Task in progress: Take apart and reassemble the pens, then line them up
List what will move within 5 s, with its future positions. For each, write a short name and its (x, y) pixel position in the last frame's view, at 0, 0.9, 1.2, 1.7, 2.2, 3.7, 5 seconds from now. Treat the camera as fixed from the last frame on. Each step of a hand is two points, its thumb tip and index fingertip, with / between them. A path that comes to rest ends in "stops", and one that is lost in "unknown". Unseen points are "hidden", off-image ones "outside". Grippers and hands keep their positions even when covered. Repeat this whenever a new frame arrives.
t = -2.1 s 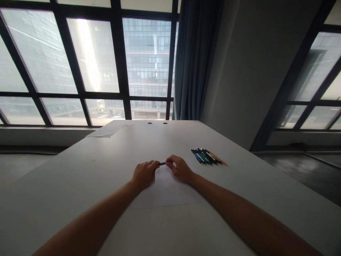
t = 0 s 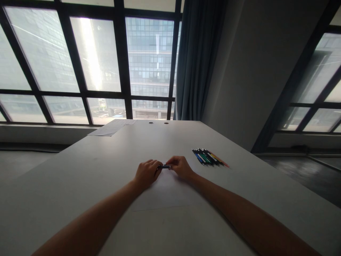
dark blue pen barrel: (162, 167) (162, 167) (162, 168) (162, 169) (162, 169) (161, 168) (148, 161)
left hand: (160, 167)/(162, 167) (159, 166)/(161, 166) (160, 166)/(161, 166) (159, 168)/(160, 167) (159, 169)/(161, 168) (160, 168)/(161, 166) (158, 162)/(155, 159)
right hand: (166, 167)/(167, 165) (172, 158)/(174, 156) (174, 156)/(174, 155) (180, 155)/(177, 154) (180, 154)/(178, 152) (177, 158)/(176, 159) (176, 157)/(175, 157)

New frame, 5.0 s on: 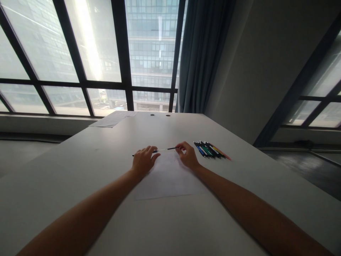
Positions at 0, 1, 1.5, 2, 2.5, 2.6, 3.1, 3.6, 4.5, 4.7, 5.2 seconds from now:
dark blue pen barrel: (149, 152) (153, 154) (150, 148) (150, 149) (146, 150) (147, 150) (153, 147) (154, 150) (160, 152) stops
left hand: (159, 154)/(156, 151) (155, 152)/(155, 153) (148, 154)/(153, 142) (150, 150)/(148, 149) (140, 145)/(143, 149) (144, 147)/(144, 149) (150, 149)/(152, 148) (149, 154)/(153, 151) (154, 156)/(158, 153) stops
right hand: (177, 148)/(176, 148) (175, 151)/(174, 152) (176, 155)/(177, 156) (183, 147)/(181, 149) (185, 145)/(182, 146) (181, 147)/(179, 148) (177, 152)/(176, 154) (181, 147)/(179, 149) (176, 149)/(170, 146) (178, 150)/(175, 147) (176, 147)/(174, 148)

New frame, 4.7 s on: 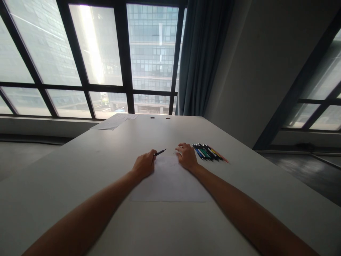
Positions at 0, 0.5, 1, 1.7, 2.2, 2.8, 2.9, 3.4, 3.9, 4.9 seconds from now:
small pen tip cone: hidden hidden hidden hidden hidden hidden (178, 149) (174, 149) stops
right hand: (177, 152)/(174, 149) (175, 149)/(174, 151) (172, 151)/(170, 153) (170, 154)/(169, 154) (169, 154)/(169, 156) (181, 150)/(177, 146) (181, 151)/(177, 148) (177, 151)/(174, 150) (171, 151)/(171, 152) (174, 150)/(174, 152)

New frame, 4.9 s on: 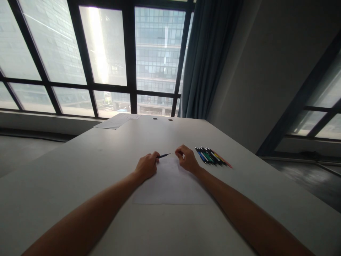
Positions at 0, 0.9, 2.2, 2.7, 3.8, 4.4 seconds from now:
right hand: (177, 153)/(176, 154) (173, 155)/(172, 156) (171, 156)/(169, 155) (171, 153)/(172, 156) (171, 157)/(171, 159) (170, 159)/(171, 160)

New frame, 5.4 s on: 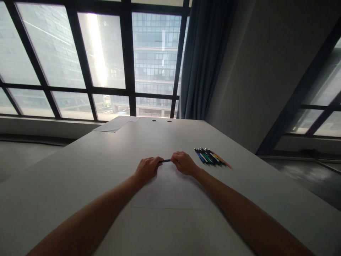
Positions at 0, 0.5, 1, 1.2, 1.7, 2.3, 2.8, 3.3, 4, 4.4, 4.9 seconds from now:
dark blue pen barrel: (166, 161) (163, 158) (177, 160) (176, 162) (176, 161) (184, 151) (183, 158) (185, 157) (181, 151) (197, 146) (186, 147)
left hand: (161, 163)/(162, 160) (165, 165)/(161, 159) (160, 163)/(159, 168) stops
right hand: (171, 158)/(173, 163) (170, 161)/(163, 158) (167, 167)/(172, 165) (165, 170)/(171, 164) (166, 169)/(170, 164) (180, 142)/(178, 152) (171, 165)/(173, 166) (170, 161)/(173, 161) (183, 140)/(180, 147) (209, 129)/(202, 142) (181, 143)/(180, 144)

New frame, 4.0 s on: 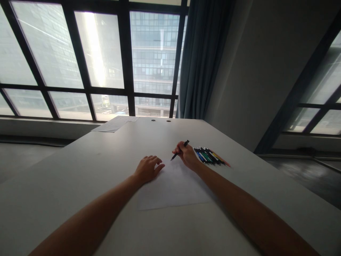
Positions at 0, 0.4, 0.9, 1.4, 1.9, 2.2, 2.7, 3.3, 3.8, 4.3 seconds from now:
dark blue pen barrel: (180, 150) (196, 145) (185, 147) (198, 141) (223, 153) (221, 154) (220, 155) (220, 157) stops
left hand: (163, 165)/(161, 165) (161, 164)/(160, 166) (160, 165)/(161, 167) (160, 165)/(160, 167) (160, 165)/(160, 167) (160, 164)/(160, 167) (160, 164)/(160, 166) (160, 164)/(160, 167) (159, 162)/(153, 155) (159, 168)/(152, 159)
right hand: (182, 139)/(179, 146) (208, 128)/(201, 141) (180, 142)/(179, 143) (198, 134)/(193, 137) (226, 156)/(225, 153) (224, 157)/(223, 155) (222, 156)/(222, 155) (222, 156)/(221, 155) (179, 158)/(182, 152) (172, 167)/(177, 158)

